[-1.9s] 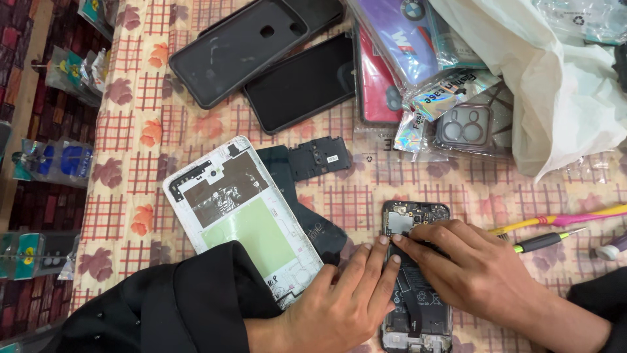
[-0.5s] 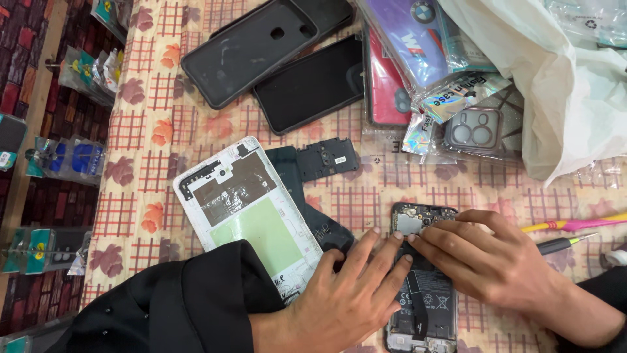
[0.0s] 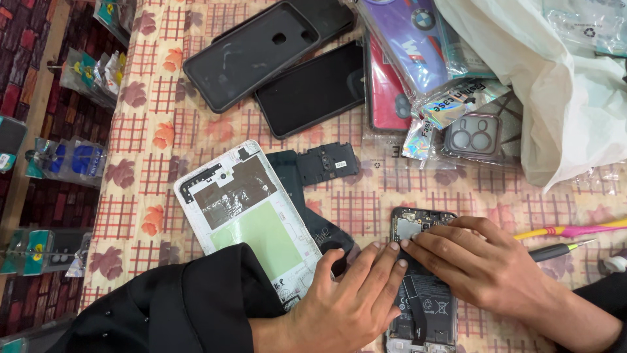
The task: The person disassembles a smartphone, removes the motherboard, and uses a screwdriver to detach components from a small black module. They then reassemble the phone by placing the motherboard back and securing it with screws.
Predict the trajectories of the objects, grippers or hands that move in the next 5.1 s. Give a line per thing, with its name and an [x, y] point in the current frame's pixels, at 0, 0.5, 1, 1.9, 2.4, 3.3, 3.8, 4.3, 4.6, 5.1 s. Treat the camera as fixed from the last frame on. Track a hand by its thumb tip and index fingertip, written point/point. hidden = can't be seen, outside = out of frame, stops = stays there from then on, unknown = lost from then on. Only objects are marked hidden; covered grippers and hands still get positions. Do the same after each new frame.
black plastic motherboard cover: [326, 163] [326, 163] [326, 163] [350, 174] [418, 230] [433, 235] [431, 230] [423, 232] stops
left hand: [395, 309]/[395, 262] [393, 311]/[397, 260] [395, 308]/[397, 260] [346, 203]/[334, 157] [404, 260]/[398, 222] [379, 286]/[383, 259] [343, 253]/[356, 239] [341, 243]/[356, 226] stops
right hand: [439, 267]/[413, 243] [435, 269]/[413, 244] [443, 261]/[419, 246] [439, 249]/[432, 213] [455, 237]/[434, 209] [451, 262]/[447, 221] [450, 256]/[445, 213] [446, 261]/[431, 223] [456, 254]/[438, 219] [445, 262]/[429, 224]

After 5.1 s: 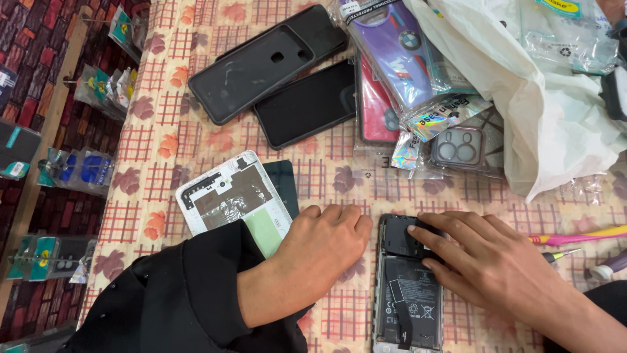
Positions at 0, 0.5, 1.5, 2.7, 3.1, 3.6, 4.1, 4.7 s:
left hand: [333, 249]/[351, 226] [334, 248]/[352, 226] [386, 265]/[393, 244] [402, 278]/[392, 275] [408, 288]/[396, 275] [401, 274]/[399, 250] [406, 279]/[401, 248] [401, 275]/[401, 248]
right hand: [432, 264]/[416, 227] [431, 263]/[411, 222] [444, 248]/[428, 236] [424, 287]/[423, 277] [419, 282]/[427, 275] [436, 242]/[429, 232] [436, 243]/[426, 227] [440, 251]/[430, 235]

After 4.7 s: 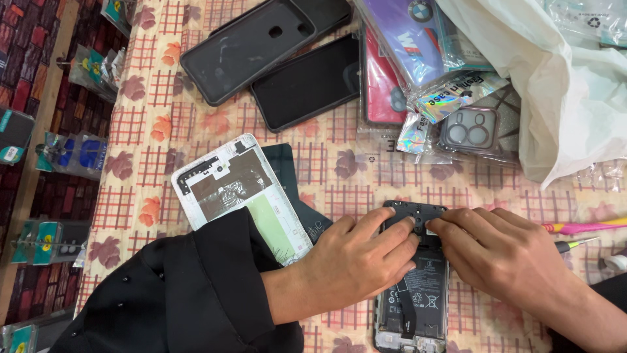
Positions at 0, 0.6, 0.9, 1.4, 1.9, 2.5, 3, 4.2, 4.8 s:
black and green precision screwdriver: [561, 247] [561, 247] [561, 247] [561, 247] [561, 247] [561, 247] [561, 247] [561, 247] [549, 261]
right hand: [450, 242]/[441, 225] [450, 238]/[438, 223] [452, 242]/[440, 227] [457, 241]/[441, 225] [455, 246]/[440, 227] [456, 247]/[439, 228] [457, 244]/[441, 227] [459, 245]/[440, 226] [501, 259]/[488, 238]

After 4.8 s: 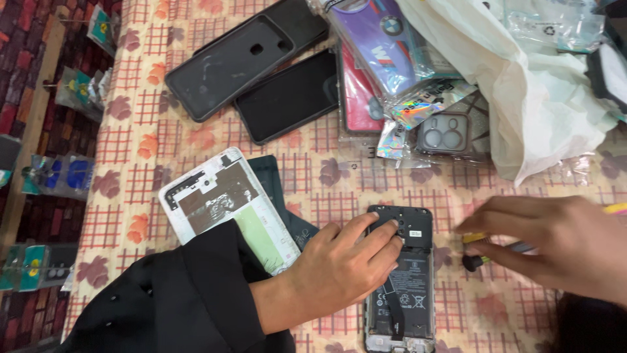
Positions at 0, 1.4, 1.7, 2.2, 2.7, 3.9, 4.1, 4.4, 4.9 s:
black and green precision screwdriver: [511, 250] [475, 206] [465, 225] [460, 228] [462, 231] [449, 211] [435, 219] [435, 207] [444, 222]
left hand: [390, 266]/[393, 240] [393, 272]/[400, 228] [389, 272]/[398, 225] [388, 273]/[398, 227] [387, 271]/[396, 226] [386, 269]/[394, 225] [386, 270]/[394, 226] [386, 270]/[397, 226] [381, 259]/[393, 208]
right hand: [477, 252]/[463, 234] [461, 239]/[504, 186] [507, 227]/[451, 227] [510, 226]/[443, 226] [514, 230]/[443, 228] [426, 226]/[472, 210] [436, 237]/[447, 206] [444, 238]/[472, 205] [440, 233]/[481, 214]

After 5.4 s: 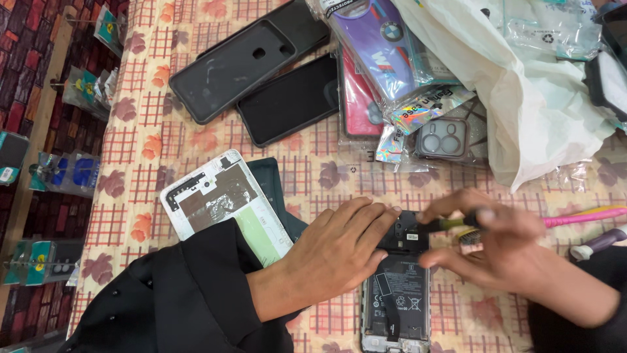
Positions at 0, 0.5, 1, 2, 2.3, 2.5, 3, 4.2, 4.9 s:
black and green precision screwdriver: [446, 225] [439, 235] [436, 228] [450, 222] [435, 232] [418, 236] [452, 217] [446, 230] [414, 241]
right hand: [424, 256]/[476, 216] [432, 250]/[454, 236] [431, 238]/[474, 223] [419, 235]/[484, 210] [440, 231]/[455, 226] [440, 248]/[437, 243] [431, 235]/[489, 205] [431, 237]/[475, 221] [414, 264]/[428, 245]

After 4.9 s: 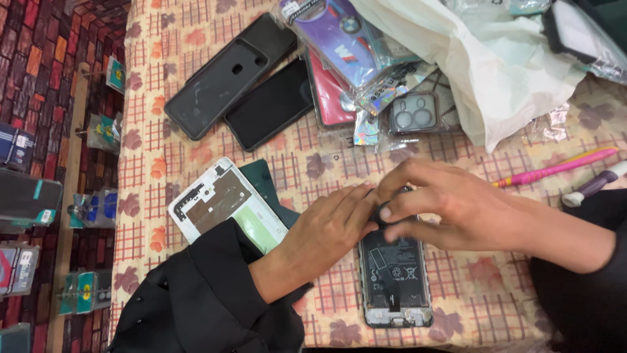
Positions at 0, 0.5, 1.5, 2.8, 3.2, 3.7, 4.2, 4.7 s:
black and green precision screwdriver: [384, 211] [402, 186] [401, 196] [405, 192] [404, 193] [401, 192] [416, 188] [421, 184]
left hand: [372, 228]/[372, 192] [372, 229]/[374, 190] [369, 229]/[373, 190] [370, 228]/[374, 189] [370, 227]/[372, 191] [367, 227]/[374, 192] [368, 229]/[358, 212] [363, 221]/[364, 207]
right hand: [394, 234]/[390, 209] [399, 202]/[415, 166] [398, 210]/[409, 176] [411, 214]/[423, 186] [413, 217]/[421, 186] [395, 225]/[414, 181] [402, 204]/[434, 178] [411, 202]/[442, 169]

